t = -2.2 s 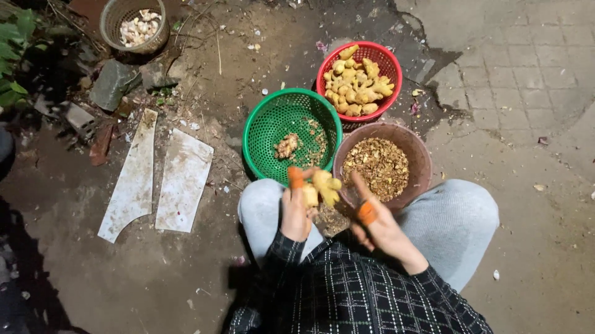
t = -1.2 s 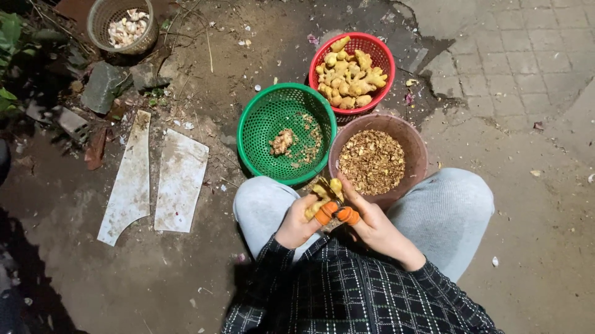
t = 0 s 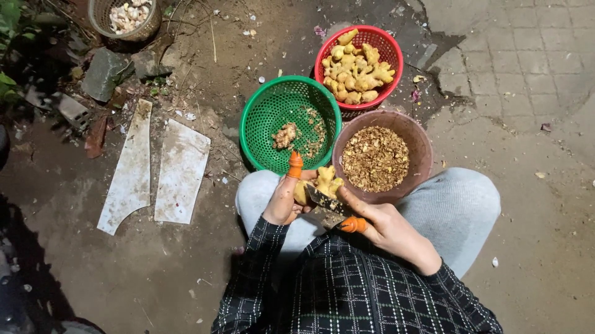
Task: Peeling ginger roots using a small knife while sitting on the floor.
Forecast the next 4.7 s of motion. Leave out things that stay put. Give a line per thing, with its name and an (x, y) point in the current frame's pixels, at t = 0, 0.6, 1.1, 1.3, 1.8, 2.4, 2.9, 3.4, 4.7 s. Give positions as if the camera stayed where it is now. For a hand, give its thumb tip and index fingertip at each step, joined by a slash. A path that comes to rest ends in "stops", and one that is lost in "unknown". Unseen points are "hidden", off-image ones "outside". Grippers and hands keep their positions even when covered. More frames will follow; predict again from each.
peeled yellow ginger root: (320, 185) (321, 185) (318, 189) (320, 191) (324, 185) (324, 184) (320, 200) stops
small green-handled knife: (335, 207) (335, 207) (336, 207) (338, 199) (344, 190) (339, 192) (360, 196) (357, 204) (352, 205)
left hand: (297, 166)/(319, 170) (298, 165)/(317, 169) (297, 171)/(320, 177) (294, 172)/(328, 188) (310, 189)/(320, 180) (315, 197)/(321, 185) (310, 206)/(310, 197) (292, 168)/(322, 186) (300, 170)/(321, 187)
right hand: (351, 223)/(340, 188) (347, 223)/(348, 176) (346, 221)/(342, 182) (341, 217)/(337, 185) (350, 199)/(347, 161) (347, 203)/(343, 165) (370, 192)/(351, 189) (364, 200)/(341, 194) (355, 207)/(332, 183)

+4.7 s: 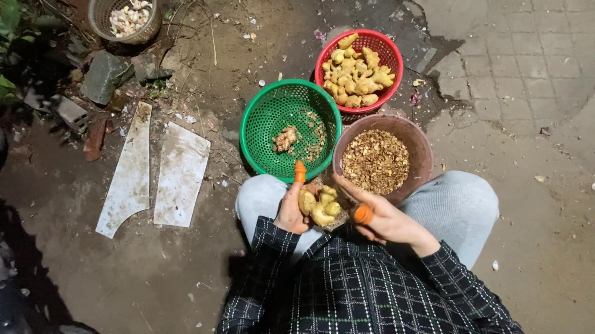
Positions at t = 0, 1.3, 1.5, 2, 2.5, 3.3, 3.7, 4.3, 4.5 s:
peeled yellow ginger root: (320, 205) (318, 175) (317, 175) (316, 179) (314, 175) (319, 183) stops
small green-handled knife: (351, 208) (321, 204) (321, 204) (334, 199) (321, 204) (323, 204) (323, 202) (333, 203) (332, 204)
left hand: (300, 172)/(320, 190) (294, 180)/(311, 171) (294, 174)/(305, 175) (290, 178)/(309, 173) (293, 180)/(307, 173) (291, 185)/(315, 170) (295, 193)/(305, 187) (286, 185)/(313, 179) (284, 186)/(315, 178)
right hand: (355, 211)/(332, 186) (333, 219)/(322, 186) (330, 219)/(319, 188) (340, 208)/(327, 181) (327, 220)/(320, 184) (333, 213)/(341, 167) (327, 213)/(334, 167) (345, 210)/(329, 198) (342, 210)/(326, 207)

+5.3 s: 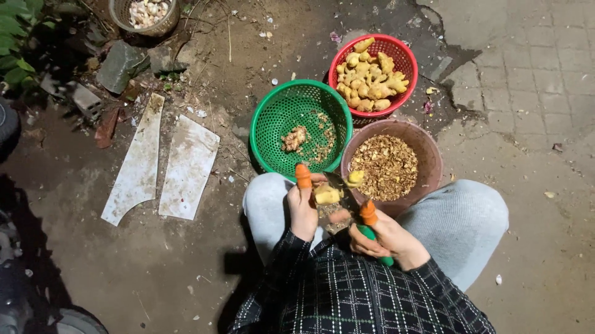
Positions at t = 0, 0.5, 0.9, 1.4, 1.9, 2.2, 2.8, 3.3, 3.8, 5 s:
peeled yellow ginger root: (335, 190) (344, 181) (332, 186) (337, 192) (370, 173) (359, 162) (354, 169) (346, 142) (331, 138) (333, 81)
small green-handled knife: (358, 214) (358, 199) (375, 197) (367, 193) (410, 171) (383, 195) (413, 183) (404, 174) (386, 167) (406, 157)
left hand: (306, 176)/(325, 179) (336, 190)/(343, 179) (347, 205)/(334, 179) (341, 199)/(341, 186) (363, 184)/(369, 171) (345, 173)/(364, 168) (367, 180)/(359, 166) (331, 129)/(347, 123) (323, 158)/(319, 148) (319, 71)/(327, 98)
right hand: (366, 206)/(343, 212) (367, 185)/(345, 202) (373, 196)/(377, 156) (371, 200)/(361, 167) (417, 181)/(408, 150) (379, 216)/(386, 169) (413, 184)/(415, 146) (401, 182)/(406, 145) (399, 165)/(388, 132) (399, 166)/(407, 131)

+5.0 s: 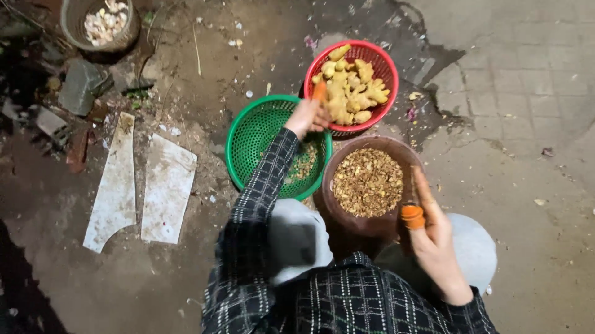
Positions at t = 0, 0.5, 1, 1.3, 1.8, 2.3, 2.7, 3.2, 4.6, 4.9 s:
small green-handled knife: (416, 202) (405, 172) (388, 193) (352, 217) (341, 237) (342, 228) (339, 230) (337, 232) (333, 224) (329, 225)
unpeeled brown ginger root: hidden (289, 144) (304, 141) (318, 204) (320, 226) (324, 216) (319, 231) (316, 224) (317, 197) (319, 199)
left hand: (321, 85)/(329, 110) (291, 159)/(285, 139) (289, 141)/(306, 128) (305, 197)/(330, 189) (308, 231)/(314, 213) (331, 243)/(329, 210) (305, 222)/(325, 215) (300, 211)/(317, 217) (273, 190)/(318, 171) (272, 190)/(319, 173)
right hand: (408, 212)/(418, 173) (409, 205)/(410, 170) (390, 213)/(390, 176) (358, 226)/(369, 177) (344, 244)/(347, 194) (346, 242)/(351, 195) (346, 244)/(350, 195) (345, 243)/(347, 197) (342, 236)/(342, 225) (344, 236)/(347, 230)

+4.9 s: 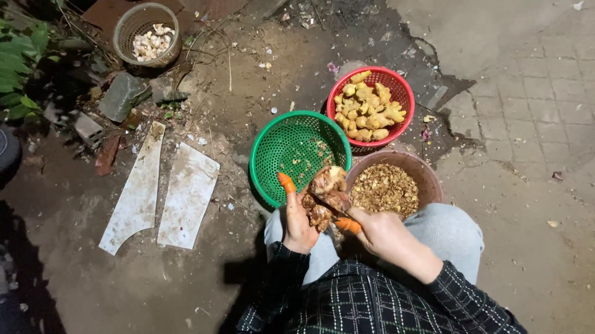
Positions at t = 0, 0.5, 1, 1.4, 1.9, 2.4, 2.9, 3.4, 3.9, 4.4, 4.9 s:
small green-handled knife: (335, 210) (344, 211) (353, 189) (348, 210) (348, 186) (315, 173) (304, 170) stops
unpeeled brown ginger root: (324, 197) (326, 197) (326, 196) (327, 198) (321, 192) (405, 182) (405, 182) (412, 191) (413, 183) (413, 174) (392, 178)
left hand: (283, 181)/(324, 168) (285, 182)/(321, 173) (292, 174)/(333, 169) (284, 176)/(330, 166) (300, 171)/(311, 166) (308, 177)/(308, 166) (336, 183)/(338, 178) (393, 182)/(388, 160) (401, 154)/(401, 146) (400, 171)/(403, 156) (395, 202)/(386, 149)
right hand: (349, 223)/(351, 220) (347, 226)/(345, 215) (362, 205)/(364, 198) (349, 229)/(358, 231) (347, 198)/(345, 199) (318, 181)/(327, 159) (328, 177)/(339, 144) (409, 203)/(426, 196) (400, 196)/(421, 190) (403, 182)/(408, 173) (422, 184)/(407, 200)

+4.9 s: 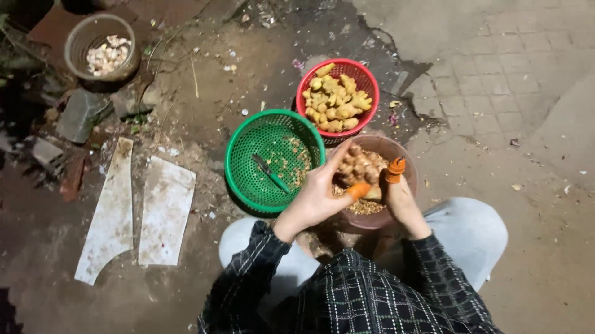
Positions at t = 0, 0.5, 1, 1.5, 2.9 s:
unpeeled brown ginger root: (360, 169) (360, 172) (368, 178) hidden (264, 177)
left hand: (366, 192)/(350, 139) (364, 195)/(355, 148) (360, 200)/(350, 164) (320, 164)/(318, 147) (252, 180)/(249, 152)
right hand: (391, 170)/(379, 187) (383, 175)/(365, 174) (403, 147)/(371, 166) (352, 152)/(359, 147) (297, 234)/(278, 191)

